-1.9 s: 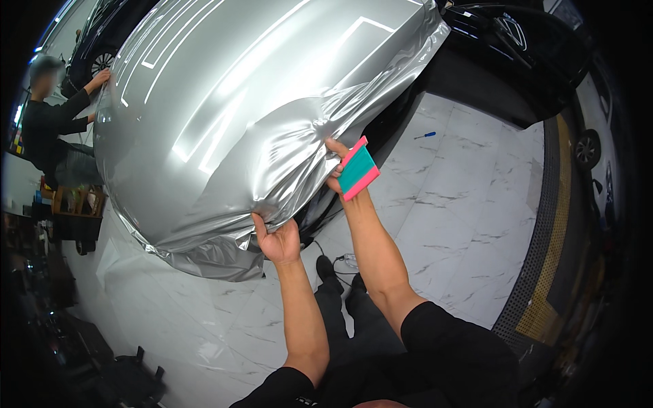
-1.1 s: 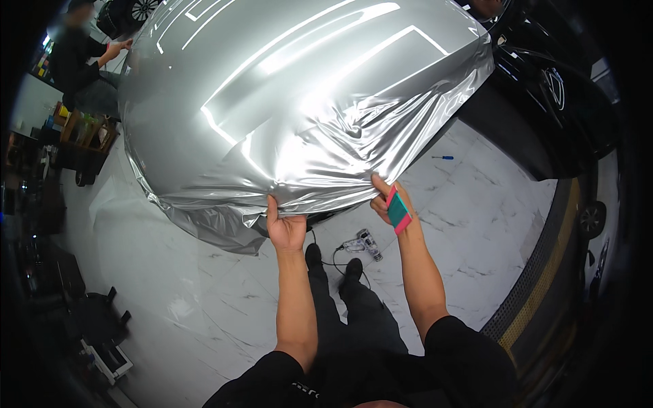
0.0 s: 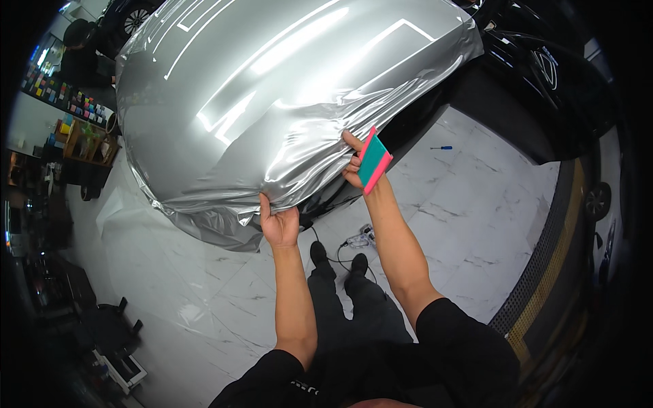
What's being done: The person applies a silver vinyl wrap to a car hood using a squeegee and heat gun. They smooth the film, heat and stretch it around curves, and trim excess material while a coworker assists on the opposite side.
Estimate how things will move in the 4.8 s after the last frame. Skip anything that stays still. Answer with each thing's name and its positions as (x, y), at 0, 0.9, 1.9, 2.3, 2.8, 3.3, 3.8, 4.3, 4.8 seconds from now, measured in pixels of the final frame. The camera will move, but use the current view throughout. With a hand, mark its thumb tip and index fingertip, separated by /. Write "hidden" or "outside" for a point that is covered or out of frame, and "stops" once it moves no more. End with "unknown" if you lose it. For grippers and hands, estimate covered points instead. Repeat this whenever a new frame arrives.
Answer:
silver vinyl wrap sheet: (278, 106) (265, 114) (271, 109) (267, 109) (266, 108) (266, 108) (259, 114) (257, 111) (254, 110)
pink and teal squeegee: (373, 161) (371, 176) (366, 188) (365, 188) (362, 344) (382, 72) (345, 83) (346, 49) (275, 116)
left hand: (258, 197)/(263, 183) (261, 196)/(269, 184) (262, 200)/(268, 189) (263, 201)/(271, 189) (266, 203)/(272, 190) (268, 202)/(276, 189) stops
right hand: (347, 133)/(352, 139) (355, 141)/(357, 154) (353, 152)/(356, 168) (354, 152)/(357, 170) (361, 343)/(363, 343) (380, 69)/(385, 67) (341, 83)/(349, 76) (341, 52)/(342, 44) (280, 122)/(288, 117)

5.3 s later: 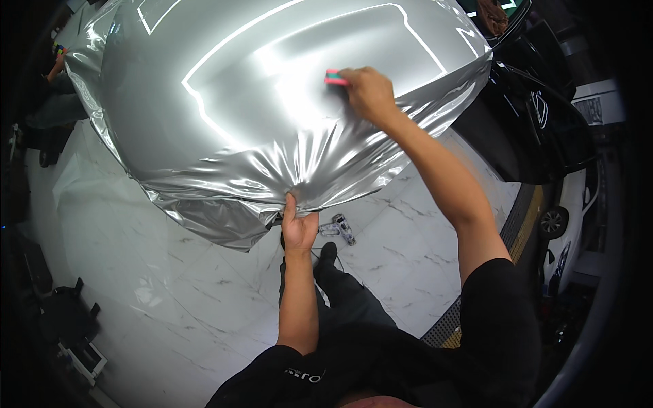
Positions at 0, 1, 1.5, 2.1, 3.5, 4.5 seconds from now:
silver vinyl wrap sheet: (267, 94) (270, 94) (264, 97) (260, 97) (248, 100) (244, 100)
pink and teal squeegee: (337, 78) (332, 106) (282, 125) (242, 163) (221, 142) (242, 136)
right hand: (350, 84)/(342, 76) (342, 112)/(341, 112) (298, 131)/(295, 129) (261, 160)/(257, 159) (236, 137)/(228, 135) (254, 131)/(241, 131)

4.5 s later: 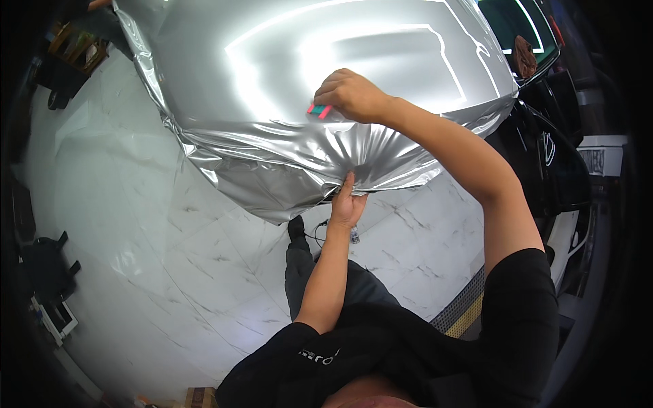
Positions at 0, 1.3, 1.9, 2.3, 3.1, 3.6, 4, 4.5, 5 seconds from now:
silver vinyl wrap sheet: (306, 80) (317, 83) (331, 73) (347, 77) (372, 60) (372, 60) (372, 60) (357, 89) (367, 91)
pink and teal squeegee: (319, 109) (365, 138) (435, 247) (376, 296) (303, 298) (299, 307) (345, 266) (389, 195) (401, 188)
white and purple patterned heat gun: (354, 234) (354, 234) (354, 234) (354, 234) (354, 234) (348, 227) (368, 271) (416, 281) (424, 243)
left hand: (348, 174)/(357, 166) (344, 175)/(353, 166) (336, 187)/(344, 177) (326, 192)/(332, 189) (303, 299)/(304, 290) (296, 290)/(297, 305) (358, 242)/(352, 232) (388, 165)/(389, 173) (401, 156)/(403, 158)
right hand: (333, 108)/(319, 104) (381, 122)/(368, 120) (433, 223)/(436, 236) (383, 277)/(378, 286) (330, 253)/(326, 260) (335, 216)/(336, 226) (359, 276)/(356, 279) (410, 286)/(409, 288) (419, 259)/(418, 260)

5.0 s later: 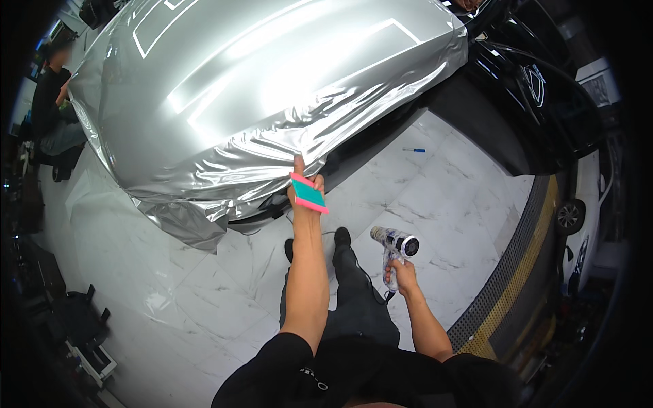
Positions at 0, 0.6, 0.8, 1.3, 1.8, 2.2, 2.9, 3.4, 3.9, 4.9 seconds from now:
silver vinyl wrap sheet: (253, 102) (264, 109) (265, 104) (256, 102) (254, 102) (255, 105) (247, 108) (249, 108) (260, 102) (273, 100)
pink and teal squeegee: (308, 193) (306, 208) (305, 209) (307, 210) (310, 212) (309, 213) (315, 213) (312, 201) (309, 223) (303, 226)
white and purple patterned heat gun: (394, 244) (399, 229) (418, 218) (432, 152) (416, 129) (399, 138) (356, 165) (283, 220) (393, 172) (351, 281)
left hand: (293, 158)/(303, 158) (289, 166)/(298, 164) (287, 168)/(299, 166) (294, 170)/(302, 171) (297, 171)/(303, 172) (295, 171)/(302, 173) (300, 176)/(305, 179) (297, 177)/(306, 178) (293, 179)/(304, 182) (286, 183)/(298, 191)
right hand: (390, 264)/(389, 265) (400, 249)/(398, 251) (416, 242)/(413, 241) (437, 203)/(430, 181) (404, 181)/(398, 177) (393, 189)/(387, 185) (351, 228)/(348, 223) (318, 262)/(320, 242) (398, 221)/(394, 207) (338, 291)/(340, 294)

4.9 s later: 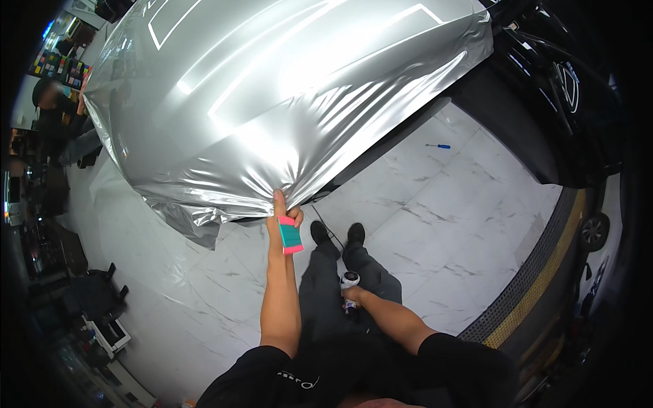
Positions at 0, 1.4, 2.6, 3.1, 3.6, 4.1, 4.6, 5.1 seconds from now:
pink and teal squeegee: (290, 235) (294, 240) (299, 232) (299, 224) (306, 223) (341, 278) (270, 281) (210, 270)
white and purple patterned heat gun: (350, 286) (343, 286) (343, 286) (343, 286) (343, 286) (343, 286) (334, 284) (300, 291)
left hand: (274, 189)/(288, 198) (276, 192)/(293, 199) (279, 191)/(289, 201) (279, 187)/(287, 199) (284, 189)/(298, 199) (325, 249)/(333, 258) (258, 254)/(267, 256) (205, 245)/(218, 247)
right hand: (340, 291)/(342, 293) (378, 117)/(369, 116) (373, 123)/(372, 123) (367, 118)/(369, 126) (363, 128)/(370, 140) (349, 261)/(338, 270) (328, 279)/(338, 279) (294, 297)/(298, 293)

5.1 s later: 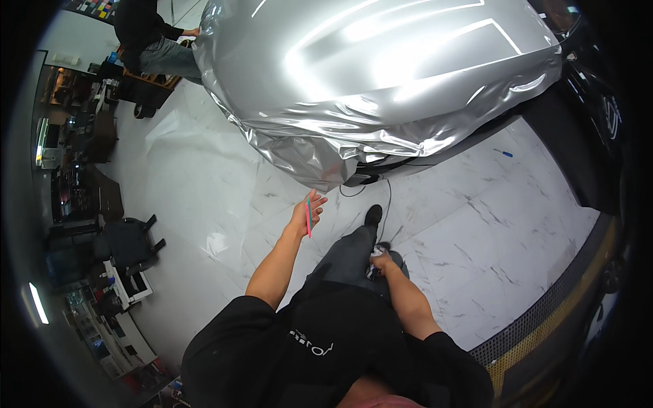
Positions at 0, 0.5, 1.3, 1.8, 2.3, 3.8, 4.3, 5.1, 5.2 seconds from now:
silver vinyl wrap sheet: (357, 69) (334, 68) (310, 88) (322, 91) (335, 87) (327, 83) (321, 85) stops
pink and teal squeegee: (308, 216) (282, 186) (244, 206) (322, 220) (355, 209) (336, 164) (325, 166) stops
white and purple patterned heat gun: (377, 257) (361, 278) (372, 184) (369, 189) (405, 238) (375, 302) (369, 299) (370, 293) (370, 290)
left hand: (313, 189)/(319, 195) (284, 161)/(286, 168) (258, 184)/(255, 192) (337, 198)/(340, 191) (363, 180)/(357, 181) (332, 139)/(331, 143) (316, 126)/(324, 129) (321, 125)/(332, 128) (319, 125)/(330, 128)
right hand: (369, 263)/(371, 260) (349, 284)/(348, 282) (357, 175)/(357, 174) (343, 176)/(352, 181) (386, 227)/(385, 230) (359, 315)/(361, 317) (355, 314)/(357, 316) (356, 307)/(358, 309) (355, 305)/(358, 307)

